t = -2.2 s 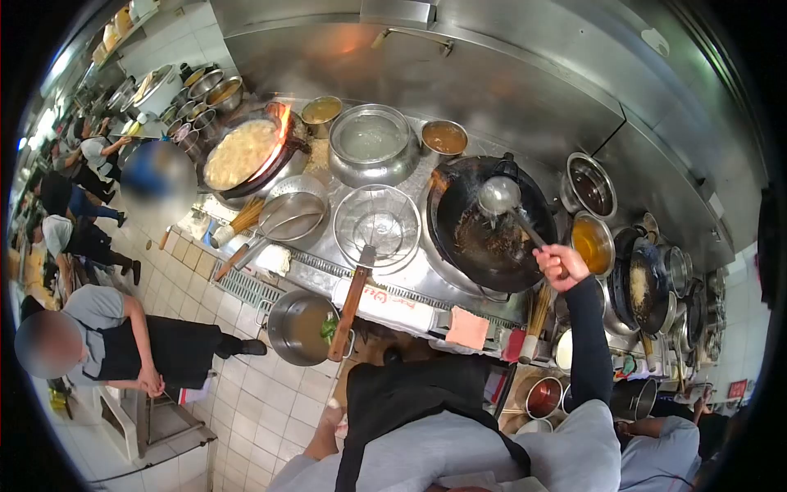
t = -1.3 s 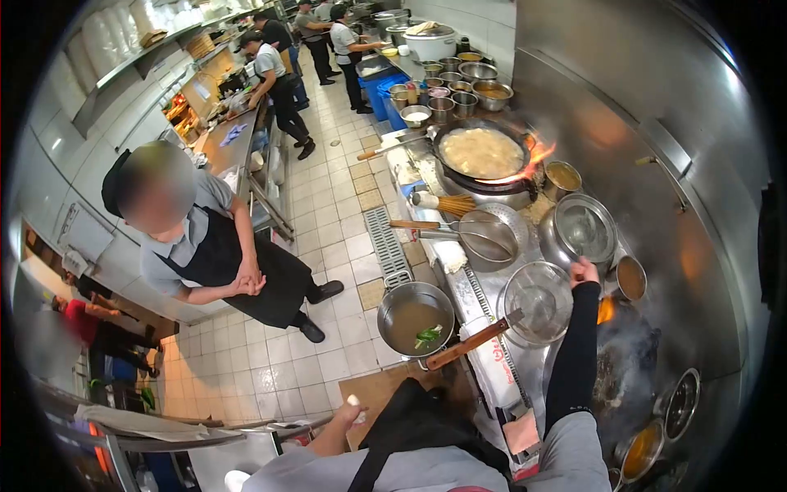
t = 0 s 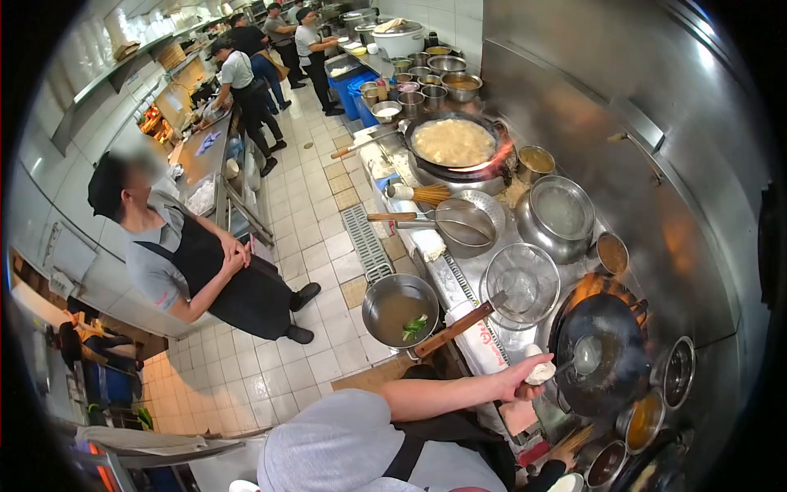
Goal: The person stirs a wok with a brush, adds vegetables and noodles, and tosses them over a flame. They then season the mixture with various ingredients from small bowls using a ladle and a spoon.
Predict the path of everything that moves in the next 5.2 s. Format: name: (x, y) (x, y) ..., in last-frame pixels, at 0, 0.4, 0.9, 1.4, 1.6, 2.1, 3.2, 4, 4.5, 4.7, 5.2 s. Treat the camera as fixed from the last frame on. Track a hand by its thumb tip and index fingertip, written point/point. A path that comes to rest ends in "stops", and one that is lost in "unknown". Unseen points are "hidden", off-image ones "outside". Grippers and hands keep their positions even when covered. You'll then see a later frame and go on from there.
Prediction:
long metal ladle: (575, 362) (576, 338) (577, 373) (579, 368) (578, 369) (581, 370) (568, 375) (566, 376) (579, 365) (577, 368) (523, 347)
bamboo wok brush: (572, 443) (582, 446) (617, 360) (617, 352) (615, 353) (610, 372) (591, 369) (588, 372) (601, 378) (602, 374) (634, 377)
folded white cloth: (540, 370) (544, 381) (545, 382) (552, 384) (552, 383) (552, 391) (546, 388) (540, 393) (546, 392) (549, 396) (456, 387)
left hand: (550, 355)/(547, 375) (537, 393)/(539, 371) (553, 367)/(551, 386) (561, 367)/(559, 387) (558, 365)/(557, 384) (565, 390)/(551, 407) (555, 373)/(551, 391) (550, 381)/(542, 397) (555, 378)/(551, 392) (561, 385)/(551, 396) (451, 395)/(453, 378)
right hand: (561, 446)/(564, 448) (547, 456)/(557, 451) (614, 388)/(619, 377) (611, 380)/(619, 369) (613, 379)/(622, 366) (612, 393)/(617, 384) (598, 397)/(604, 382) (595, 404)/(602, 393) (602, 399)/(608, 391) (593, 400)/(600, 394) (625, 403)/(630, 394)

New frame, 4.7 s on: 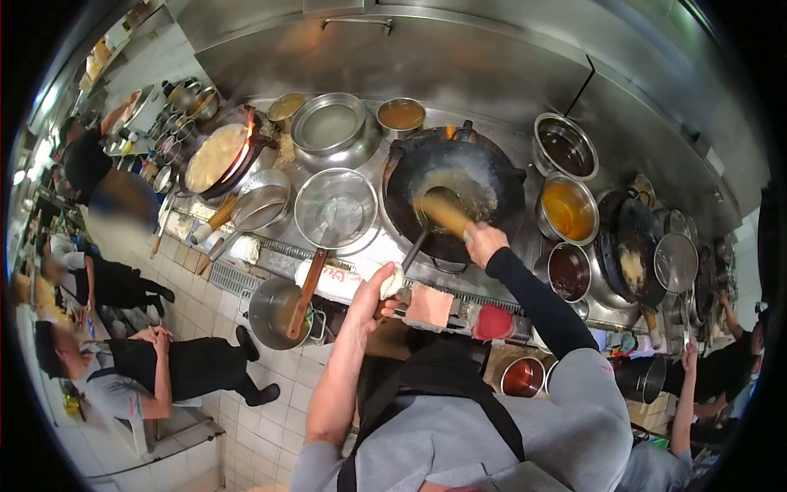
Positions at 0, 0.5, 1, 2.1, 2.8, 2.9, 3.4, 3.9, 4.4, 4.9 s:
long metal ladle: (425, 231) (384, 253) (377, 254) (337, 242) stops
bamboo wok brush: (448, 216) (475, 193) (468, 226) (408, 220) (428, 169) (405, 199) (413, 218) (423, 210) (458, 198) (465, 176)
folded white cloth: (392, 284) (352, 334) (350, 341) (342, 321) (329, 403) (330, 410) (322, 405) stops
left hand: (391, 266)/(397, 281) (354, 344)/(343, 329) (358, 351)/(345, 335) (356, 323)/(340, 319) (342, 400)/(341, 409) (344, 407)/(341, 415) (337, 403)/(334, 406) (339, 397)/(336, 396) (337, 395)/(342, 400) (336, 395)/(338, 403)
right hand: (471, 242)/(473, 232) (501, 219)/(501, 207) (497, 234)/(496, 228) (427, 239)/(429, 224) (436, 189)/(438, 185) (422, 222)/(424, 217) (430, 239)/(432, 231) (439, 229)/(446, 220) (467, 213)/(470, 207) (473, 184)/(475, 184)

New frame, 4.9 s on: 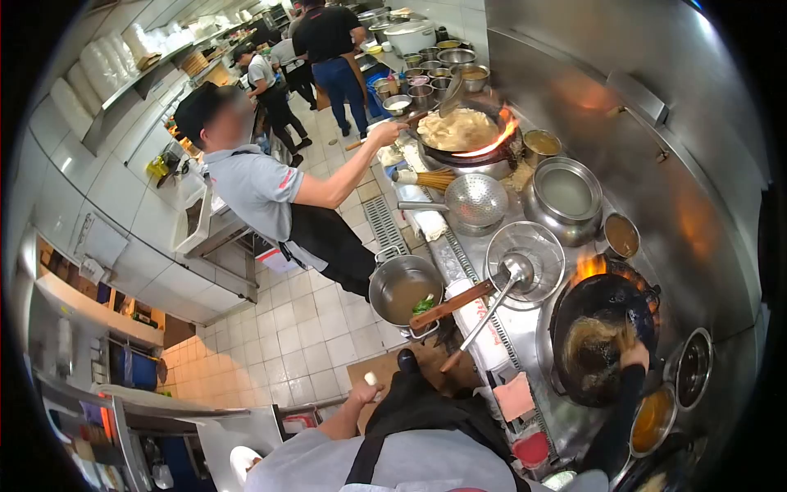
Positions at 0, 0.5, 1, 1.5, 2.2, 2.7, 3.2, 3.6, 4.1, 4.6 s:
bamboo wok brush: (628, 335) (630, 327) (615, 308) (614, 316) (578, 335) (602, 363) (600, 371) (587, 314) (578, 324) (577, 339)
folded white cloth: (370, 380) (369, 388) (374, 392) (366, 385) (359, 392) (364, 383) (363, 389) (366, 389) (367, 391) (368, 380)
left hand: (383, 385)/(376, 390) (382, 397)/(372, 401) (386, 402)/(375, 399) (378, 394)/(371, 394) (372, 398)/(368, 397) (378, 389)/(374, 390) (378, 396)/(372, 397) (378, 398)/(373, 395) (379, 399)/(369, 400) (382, 388)/(375, 392)
right hand: (628, 346)/(629, 347) (627, 347)/(632, 345) (611, 326)/(612, 326) (609, 334)/(619, 330) (579, 360)/(587, 358) (605, 376)/(611, 373) (603, 391)/(606, 387) (576, 337)/(587, 333) (574, 350)/(578, 351) (574, 366)/(583, 362)

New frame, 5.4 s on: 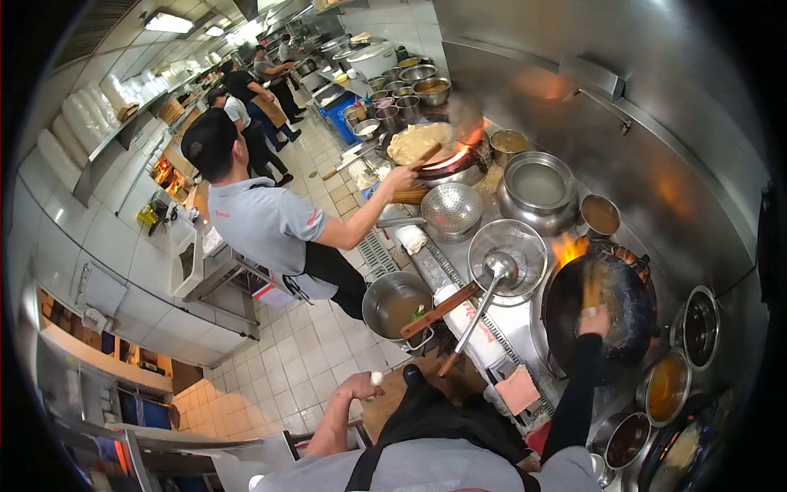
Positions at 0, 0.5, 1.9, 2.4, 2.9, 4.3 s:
bamboo wok brush: (593, 288) (579, 297) (580, 309) (608, 294) (578, 298) (617, 331)
folded white cloth: (376, 380) (422, 353) (545, 345) (547, 346) (501, 370) (435, 360)
left hand: (381, 395)/(373, 387) (438, 360)/(437, 354) (554, 354)/(548, 352) (556, 352)/(551, 352) (514, 375)/(505, 384) (449, 358)/(446, 368)
right hand: (587, 312)/(594, 310) (579, 323)/(586, 323) (579, 332)/(587, 328) (604, 317)/(611, 312) (576, 325)/(584, 320) (618, 347)/(621, 341)

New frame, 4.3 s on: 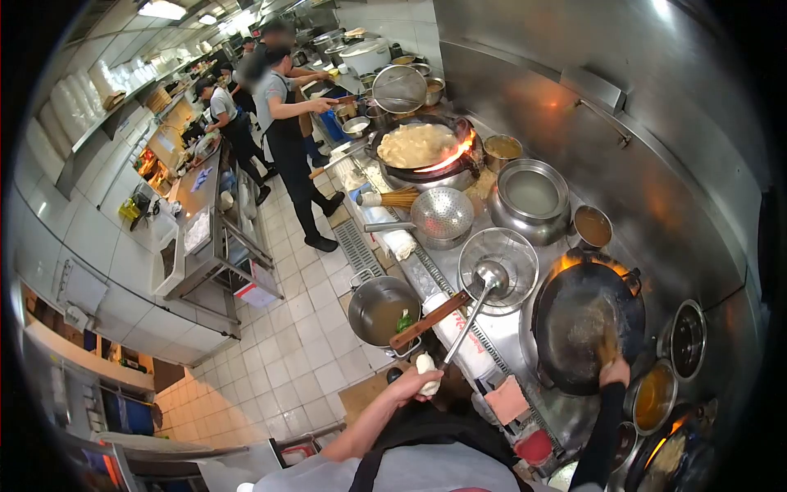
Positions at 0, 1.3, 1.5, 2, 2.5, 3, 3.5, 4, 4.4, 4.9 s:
bamboo wok brush: (607, 344) (571, 322) (583, 378) (582, 333) (597, 327) (596, 313) (620, 426) (589, 444) (593, 426) (586, 438)
black steel wok: (590, 327) (593, 331) (591, 332) (590, 330) (590, 332) (589, 333) (574, 337) (599, 354) (615, 369) (583, 340)
folded white cloth: (427, 374) (529, 378) (539, 380) (537, 364) (538, 364) (539, 359) (513, 354) (553, 363) (556, 394) (524, 346)
left hand: (442, 372)/(437, 382) (537, 357)/(534, 376) (549, 363)/(542, 379) (550, 373)/(547, 375) (553, 372)/(548, 377) (549, 372)/(545, 373) (520, 370)/(517, 363) (551, 380)/(550, 371) (554, 402)/(560, 384) (528, 364)/(526, 358)
right hand: (608, 360)/(611, 355) (566, 348)/(575, 343) (577, 408)/(582, 404) (571, 355)/(574, 355) (586, 346)/(587, 348) (591, 325)/(592, 327) (600, 454)/(614, 445) (577, 457)/(574, 452) (595, 426)/(589, 423) (550, 456)/(565, 453)

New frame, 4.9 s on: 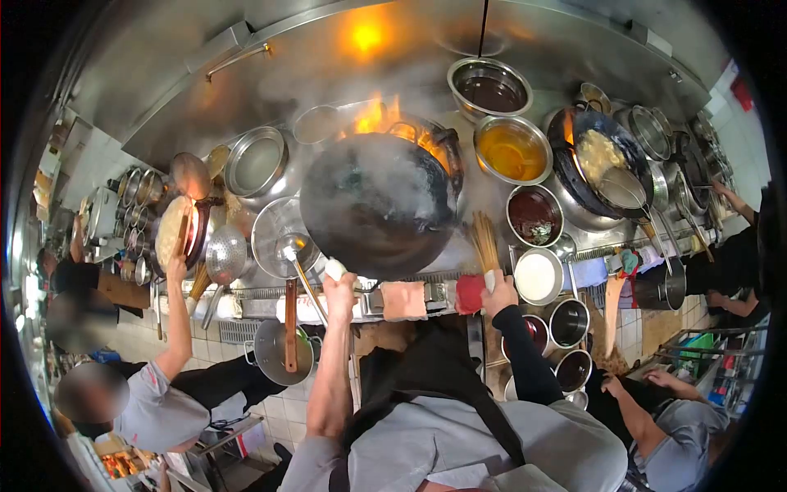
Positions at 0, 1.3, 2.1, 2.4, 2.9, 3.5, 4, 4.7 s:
long metal ladle: (300, 271) (257, 181) (389, 190) (338, 147) (266, 168) (347, 165) (312, 221) (298, 271)
bamboo wok brush: (487, 247) (457, 267) (457, 267) (457, 267) (457, 267) (457, 267) (457, 267) hidden
folded white cloth: (334, 271) (254, 399) (331, 425) (308, 420) (317, 438) (332, 419) (305, 412) (367, 457)
left hand: (355, 275)/(350, 273) (261, 396)/(258, 388) (330, 413)/(328, 419) (318, 416)/(316, 417) (322, 431)/(321, 432) (339, 414)/(343, 416) (311, 408)/(309, 408) (359, 450)/(363, 450)
right hand: (485, 289)/(495, 272) (247, 192)/(249, 195) (395, 227)/(396, 232) (339, 237)/(346, 222) (263, 184)/(265, 184) (353, 190)/(343, 202) (320, 310)/(324, 307) (348, 367)/(350, 362)

